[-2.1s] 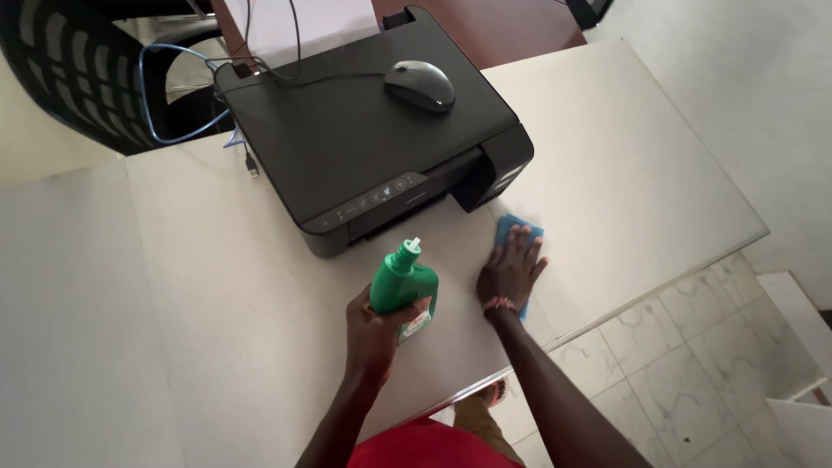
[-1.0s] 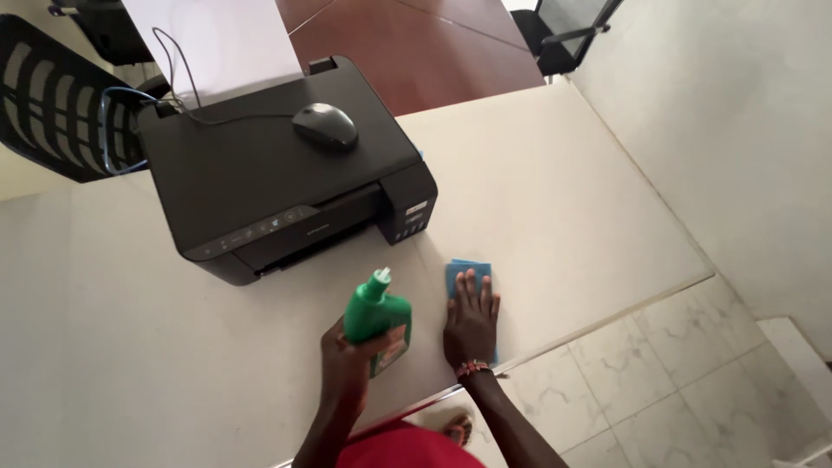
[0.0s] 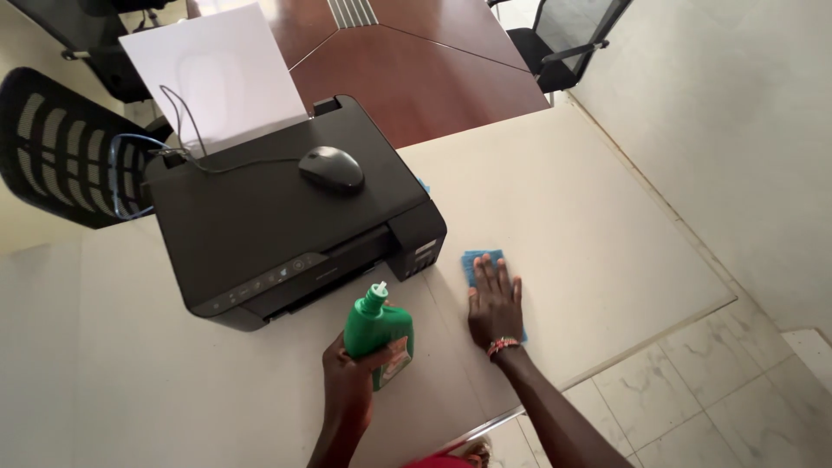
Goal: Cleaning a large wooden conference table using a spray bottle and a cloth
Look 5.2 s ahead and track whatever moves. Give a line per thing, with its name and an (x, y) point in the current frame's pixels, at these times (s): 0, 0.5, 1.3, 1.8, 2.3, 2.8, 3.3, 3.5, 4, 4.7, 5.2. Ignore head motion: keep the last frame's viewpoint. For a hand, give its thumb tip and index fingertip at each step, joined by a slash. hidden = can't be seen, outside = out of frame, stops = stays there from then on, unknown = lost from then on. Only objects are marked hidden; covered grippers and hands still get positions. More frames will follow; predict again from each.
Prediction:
green cleaner bottle: (378, 334) (387, 334) (446, 346) (528, 376) (572, 354) (581, 306) (587, 263) (573, 265) (543, 260) (524, 264) (513, 246)
folded blue cloth: (490, 286) (492, 296) (524, 296) (587, 289) (600, 319) (602, 311) (595, 275) (580, 262) (517, 246) (513, 183) (527, 219)
left hand: (400, 349)/(387, 318) (409, 349)/(395, 311) (470, 360)/(447, 322) (555, 387)/(525, 349) (600, 370)/(571, 332) (610, 313)/(576, 287) (613, 263)/(578, 245) (597, 266)/(565, 249) (562, 251)/(527, 244) (544, 255)/(513, 247) (527, 238)/(506, 236)
right hand: (473, 292)/(477, 260) (472, 305)/(478, 274) (497, 308)/(514, 274) (558, 303)/(575, 272) (581, 335)/(590, 302) (592, 334)/(594, 298) (595, 305)/(580, 273) (584, 292)/(567, 262) (531, 266)/(506, 246) (506, 197)/(494, 174) (535, 238)/(517, 216)

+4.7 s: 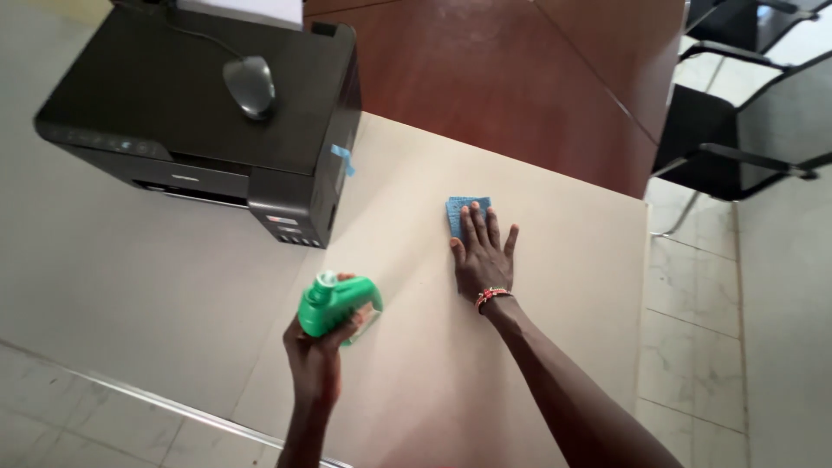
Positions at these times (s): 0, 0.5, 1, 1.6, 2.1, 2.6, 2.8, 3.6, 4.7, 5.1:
green cleaner bottle: (338, 307) (375, 285) (383, 289) (397, 301) (406, 299) (382, 202) (379, 209) stops
folded blue cloth: (473, 231) (441, 275) (384, 185) (376, 131) (427, 140) (414, 143) (421, 142) (462, 161) (512, 167) (523, 173)
left hand: (365, 315)/(352, 282) (397, 289)/(380, 270) (403, 283)/(389, 262) (387, 308)/(392, 291) (388, 303)/(395, 288) (404, 203)/(387, 197) (405, 208)/(387, 204) (403, 204)/(386, 201) (401, 204)/(386, 204) (401, 207)/(390, 211)
right hand: (453, 240)/(463, 208) (435, 300)/(430, 263) (383, 210)/(368, 180) (363, 137)/(364, 115) (420, 133)/(426, 117) (407, 133)/(397, 116) (410, 137)/(400, 114) (444, 155)/(453, 136) (503, 166)/(508, 142) (510, 182)/(518, 156)

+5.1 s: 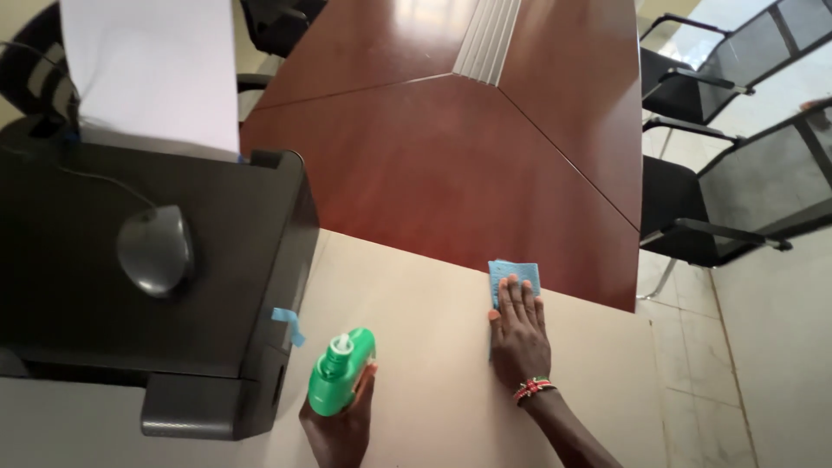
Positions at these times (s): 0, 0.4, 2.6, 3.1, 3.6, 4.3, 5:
folded blue cloth: (515, 299) (523, 302) (586, 325) (597, 339) (617, 324) (611, 338) (516, 297)
right hand: (500, 310)/(507, 279) (495, 291)/(497, 264) (568, 322)/(582, 297) (584, 334)/(596, 303) (584, 318)/(612, 294) (600, 334)/(610, 307) (495, 288)/(514, 263)

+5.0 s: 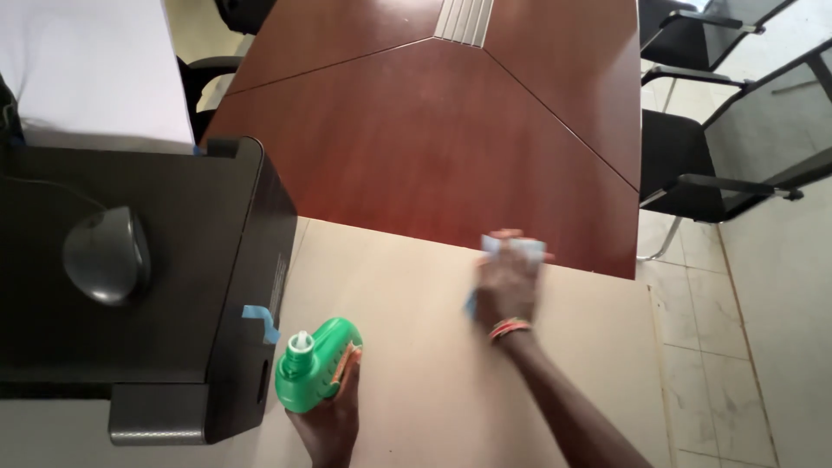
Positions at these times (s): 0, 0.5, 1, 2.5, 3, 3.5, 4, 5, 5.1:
folded blue cloth: (504, 269) (426, 260) (328, 269) (340, 252) (380, 266) (375, 259) (374, 259) (580, 289) (596, 292)
left hand: (355, 352)/(340, 345) (358, 352)/(348, 353) (357, 354)/(339, 354) (357, 351)/(325, 339) (354, 355)/(326, 344) (354, 356)/(327, 343) (355, 355)/(327, 342) (357, 347)/(343, 352) (358, 346)/(339, 352)
right hand: (482, 261)/(501, 233) (410, 268)/(413, 238) (336, 293)/(310, 260) (318, 240)/(309, 214) (367, 250)/(370, 221) (360, 237)/(368, 220) (357, 248)/(366, 221) (580, 267)/(579, 257) (594, 273)/(600, 257)

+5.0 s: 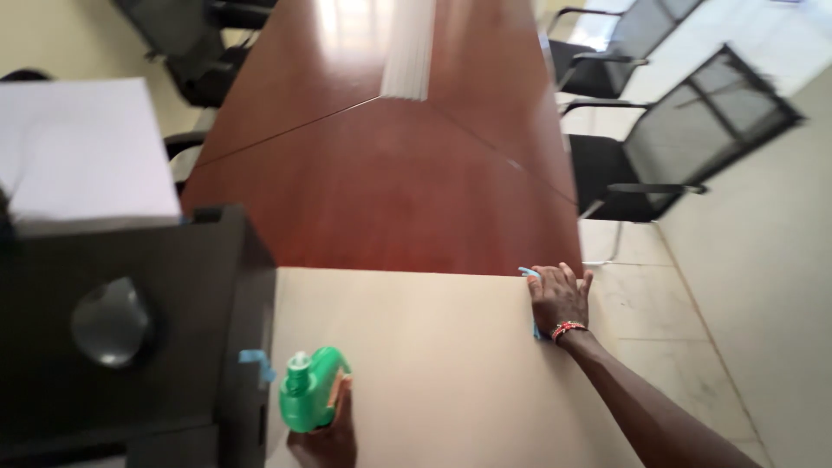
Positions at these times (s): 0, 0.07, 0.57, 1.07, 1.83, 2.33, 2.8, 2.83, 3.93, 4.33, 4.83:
green cleaner bottle: (313, 389) (312, 387) (311, 369) (347, 361) hidden hidden hidden hidden (526, 180) (570, 108) (548, 87)
folded blue cloth: (538, 298) (552, 298) (597, 387) outside (621, 417) (640, 404) (555, 289) (549, 281) (523, 136) stops
left hand: (345, 378)/(332, 386) (346, 377)/(329, 386) (347, 375)/(329, 377) (381, 380)/(368, 379) unknown
right hand: (532, 278)/(532, 270) (546, 282)/(548, 267) (582, 384)/(611, 356) outside (625, 440)/(615, 407) (644, 436)/(618, 398) (551, 308)/(541, 277) (548, 307)/(540, 276) (557, 194)/(537, 163) (559, 125)/(555, 129) (549, 103)/(544, 101)

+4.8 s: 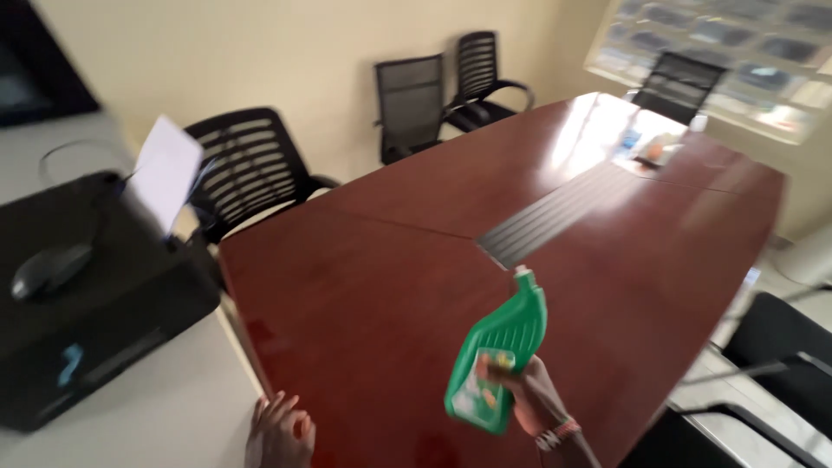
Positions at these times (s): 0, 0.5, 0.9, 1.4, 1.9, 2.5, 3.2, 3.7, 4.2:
green cleaner bottle: (495, 358) (491, 303) (478, 393) (504, 412) (605, 403) (502, 410) (513, 406) (609, 363) (463, 381)
left hand: (308, 416)/(309, 419) (304, 418)/(306, 421) (304, 417)/(303, 427) (414, 427)/(411, 407) outside/(506, 467) (471, 421)/(496, 424) (504, 402)/(509, 431) (581, 350)/(591, 375) (455, 396)/(466, 407)
right hand: (476, 373)/(482, 367) (481, 312)/(482, 307) (467, 401)/(479, 393) (483, 410)/(491, 407) (568, 415)/(578, 419) (482, 425)/(499, 443) (508, 433)/(519, 438) (592, 381)/(606, 390) (462, 411)/(481, 422)

